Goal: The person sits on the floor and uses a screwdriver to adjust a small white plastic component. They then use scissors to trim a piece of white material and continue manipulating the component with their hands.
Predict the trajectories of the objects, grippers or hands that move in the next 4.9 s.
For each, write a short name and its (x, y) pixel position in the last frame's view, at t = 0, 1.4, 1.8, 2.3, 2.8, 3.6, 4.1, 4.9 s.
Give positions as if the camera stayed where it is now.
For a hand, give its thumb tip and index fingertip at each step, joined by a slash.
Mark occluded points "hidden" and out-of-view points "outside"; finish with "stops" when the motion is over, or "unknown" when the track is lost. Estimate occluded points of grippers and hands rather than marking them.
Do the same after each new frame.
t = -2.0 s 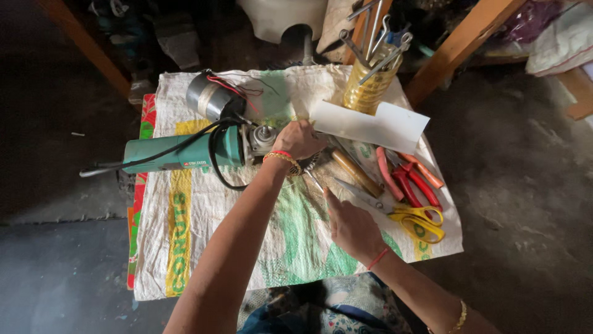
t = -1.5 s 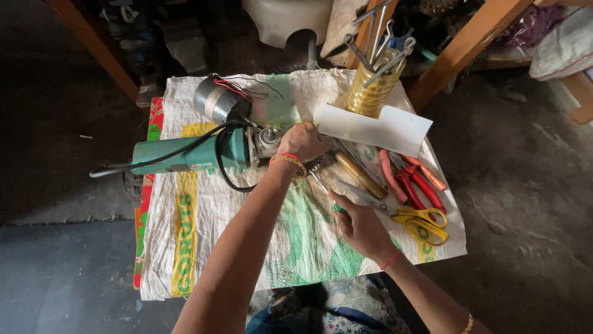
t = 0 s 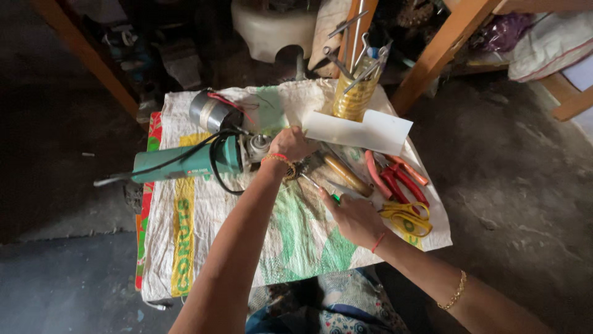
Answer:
green-handled screwdriver: (327, 193) (334, 147) stops
left hand: (320, 145)/(298, 138) (285, 191)/(267, 165) (284, 194)/(270, 165) (286, 197)/(274, 162) (281, 201)/(267, 167) (261, 215)/(241, 188) (262, 214)/(261, 198) (244, 221)/(228, 195)
right hand: (340, 214)/(321, 189) (329, 167)/(326, 155) (329, 167)/(326, 155) (325, 173)/(326, 158) (325, 171)/(326, 159) (328, 170)/(326, 158) (321, 177)/(319, 169) (276, 204)/(279, 194)

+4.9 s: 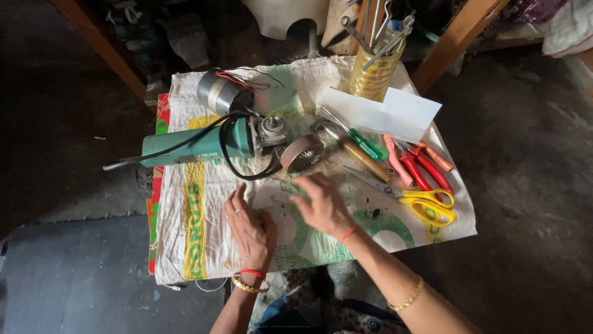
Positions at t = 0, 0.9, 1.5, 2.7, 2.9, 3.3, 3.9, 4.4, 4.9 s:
small white plastic piece: hidden (331, 178) (337, 181) (327, 190) (341, 190) (341, 180) (341, 178) (339, 177) (345, 177)
yellow-handled scissors: (404, 198) (404, 198) (404, 198) (403, 205) (389, 221) (378, 233) (376, 243) (375, 237) (367, 228)
left hand: (259, 213)/(243, 186) (320, 183)/(326, 185) (325, 178)/(328, 178) (329, 191)/(336, 184) (338, 191)/(339, 181) (340, 184)/(336, 170) (340, 183)/(332, 169) (338, 184)/(335, 168) (343, 184)/(340, 168)
right hand: (293, 195)/(296, 184) (349, 174)/(344, 168) (349, 182)/(347, 178) (432, 222)/(427, 196) (411, 250)/(411, 228) (399, 259)/(394, 235) (377, 264)/(376, 256) (378, 261)/(377, 235) (368, 249)/(373, 225)

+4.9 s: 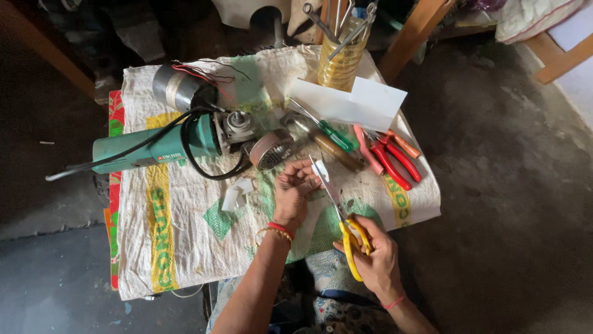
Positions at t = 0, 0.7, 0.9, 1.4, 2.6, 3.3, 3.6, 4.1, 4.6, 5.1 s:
yellow-handled scissors: (344, 221) (343, 218) (343, 218) (343, 218) (342, 217) (338, 212) (339, 215) (351, 212) (360, 209) (358, 209)
left hand: (318, 178)/(314, 162) (321, 182)/(318, 166) (320, 181)/(318, 166) (321, 181)/(318, 165) (322, 184)/(319, 169) (319, 182)/(317, 166) (319, 183)/(318, 174) stops
right hand: (346, 242)/(349, 217) (343, 238)/(346, 217) (343, 238)/(346, 217) (344, 238)/(345, 221) (337, 237)/(344, 226) (331, 231)/(350, 216) (331, 234)/(349, 221) (339, 227)/(350, 216) (364, 225)/(369, 205) (367, 232)/(372, 206)

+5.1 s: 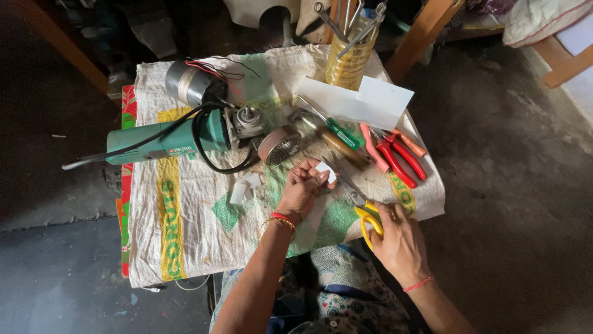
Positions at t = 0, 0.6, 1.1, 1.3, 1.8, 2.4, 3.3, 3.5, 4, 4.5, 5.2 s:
yellow-handled scissors: (363, 205) (365, 230) (350, 214) (351, 214) (351, 211) (359, 210) (357, 183) (358, 182) (356, 186) (366, 210) (345, 206)
left hand: (325, 174)/(323, 169) (323, 173)/(321, 166) (326, 176)/(324, 169) (326, 176)/(324, 169) (327, 177)/(325, 170) (329, 175)/(327, 169) (323, 173)/(322, 156) (322, 171)/(321, 155) (322, 170)/(320, 156) (322, 171)/(318, 158) (325, 175)/(322, 163)
right hand: (371, 228)/(377, 203) (364, 261)/(370, 231) (342, 246)/(355, 216) (344, 243)/(354, 212) (343, 241)/(358, 217) (357, 235)/(362, 212) (369, 198)/(379, 173) (368, 189)/(376, 175) (373, 212)/(372, 189) (368, 247)/(371, 214) (350, 244)/(349, 209)

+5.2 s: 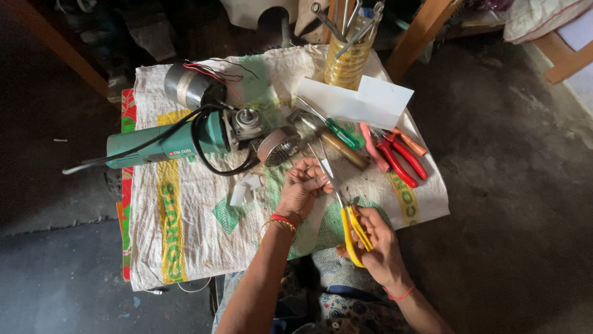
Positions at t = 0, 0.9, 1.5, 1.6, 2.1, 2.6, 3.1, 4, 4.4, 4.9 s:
yellow-handled scissors: (344, 208) (342, 206) (343, 204) (344, 204) (347, 214) (348, 215) (346, 212) (353, 183) (362, 178) (356, 173)
left hand: (323, 176)/(321, 164) (324, 176)/(320, 165) (320, 173)/(321, 163) (322, 174)/(322, 165) (320, 170)/(320, 169) (320, 170)/(320, 173) (321, 172)/(318, 174) (327, 175)/(324, 177) (327, 176)/(326, 172) (321, 175)/(325, 155)
right hand: (350, 246)/(348, 210) (335, 246)/(343, 218) (331, 247)/(347, 209) (331, 248)/(348, 209) (363, 252)/(357, 221) (367, 245)/(356, 222) (354, 242)/(352, 222) (364, 204)/(358, 192) (363, 199)/(368, 188) (354, 202)/(363, 189)

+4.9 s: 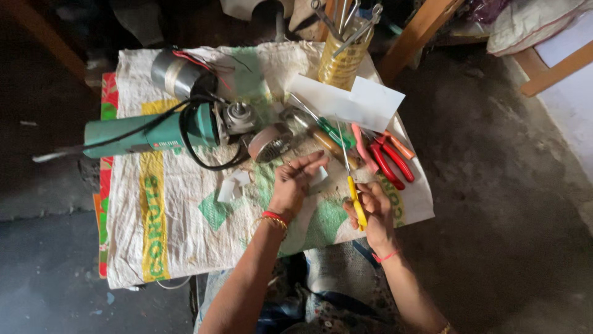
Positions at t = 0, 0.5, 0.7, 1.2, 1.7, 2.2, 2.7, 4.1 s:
small white plastic piece: (319, 175) (323, 177) (319, 172) (322, 172) (318, 163) (317, 164) stops
yellow-handled scissors: (350, 177) (344, 167) (336, 154) (350, 162) (339, 205) stops
left hand: (315, 178)/(320, 158) (317, 175)/(320, 155) (317, 175)/(319, 160) (323, 172)/(320, 175) (317, 173)/(315, 164) stops
right hand: (347, 205)/(356, 193) (329, 193)/(347, 177) (320, 178)/(339, 166) (340, 194)/(359, 161) (323, 244)/(342, 212) (318, 243)/(344, 204) (317, 243)/(339, 204) (333, 240)/(335, 217)

